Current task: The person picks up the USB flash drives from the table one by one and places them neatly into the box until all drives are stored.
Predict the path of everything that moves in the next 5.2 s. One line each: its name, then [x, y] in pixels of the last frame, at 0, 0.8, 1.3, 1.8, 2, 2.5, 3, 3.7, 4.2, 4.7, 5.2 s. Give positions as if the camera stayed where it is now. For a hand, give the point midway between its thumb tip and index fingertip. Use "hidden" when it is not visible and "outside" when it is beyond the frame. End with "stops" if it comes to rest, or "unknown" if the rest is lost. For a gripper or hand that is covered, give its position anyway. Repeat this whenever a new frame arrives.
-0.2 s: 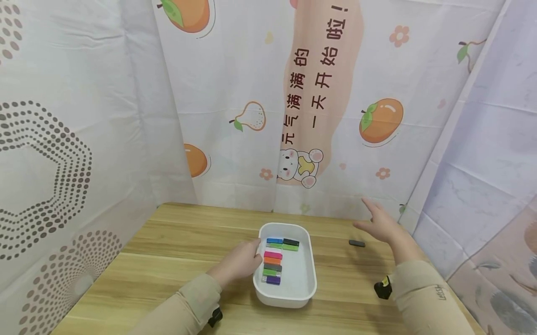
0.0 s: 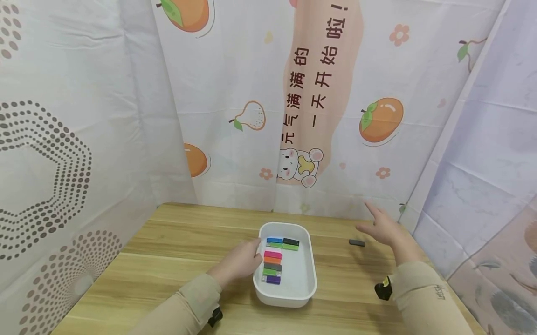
dark gray USB flash drive: [357, 243] [357, 243] [357, 242] [356, 242] [355, 242] [355, 242] [356, 244] [355, 243] [353, 233] [348, 224] [343, 213]
right hand: [361, 216] [360, 240] [359, 245] [359, 247] [360, 248] [361, 251] [362, 254] [363, 251] [360, 244] [354, 232] [350, 221]

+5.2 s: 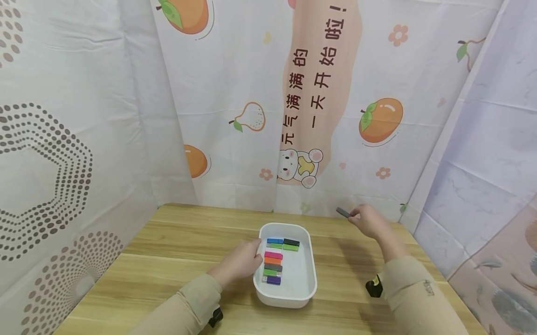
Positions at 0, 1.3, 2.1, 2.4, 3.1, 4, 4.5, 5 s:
dark gray USB flash drive: [343, 213] [313, 210] [297, 228] [296, 234] [292, 240] [289, 249] stops
right hand: [350, 221] [320, 217] [304, 236] [302, 240] [300, 245] [297, 252] stops

